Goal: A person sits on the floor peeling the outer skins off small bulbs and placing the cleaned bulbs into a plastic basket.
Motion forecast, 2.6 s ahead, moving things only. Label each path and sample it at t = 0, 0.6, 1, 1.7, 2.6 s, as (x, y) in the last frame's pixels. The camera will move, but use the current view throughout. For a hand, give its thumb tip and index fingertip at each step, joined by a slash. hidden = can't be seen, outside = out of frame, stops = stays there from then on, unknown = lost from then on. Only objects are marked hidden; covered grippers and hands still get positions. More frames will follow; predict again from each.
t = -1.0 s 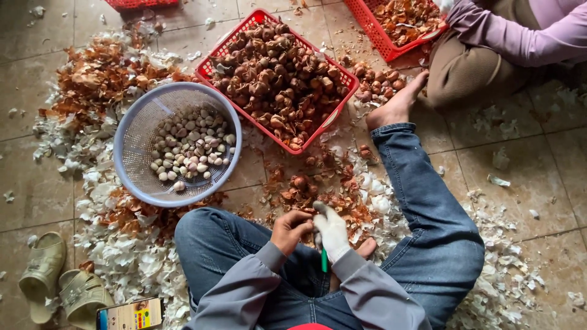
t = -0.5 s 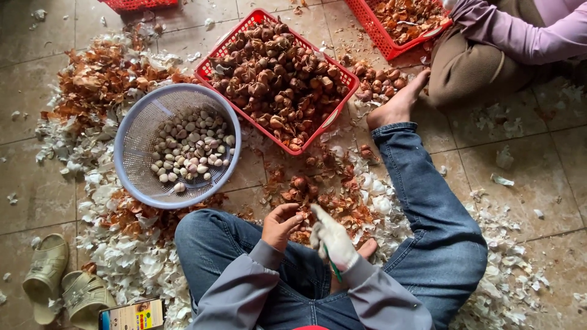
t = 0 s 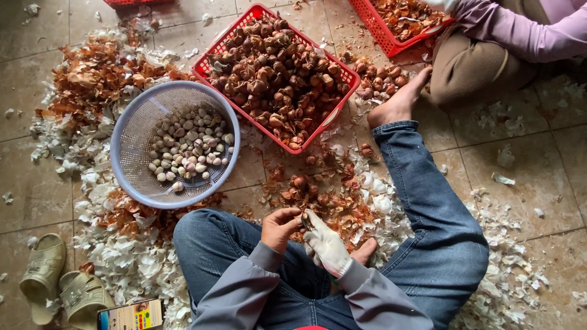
small brown-skinned bulb: (305, 218) (304, 217) (305, 215) (293, 215) (306, 216)
left hand: (302, 220)/(299, 211) (300, 217)/(297, 212) (304, 219)/(302, 207) (290, 210)/(294, 208) (303, 219)/(301, 210)
right hand: (429, 70)/(411, 86) (431, 71)/(407, 83) (427, 73)/(398, 83) (432, 74)/(408, 86) (430, 73)/(404, 83)

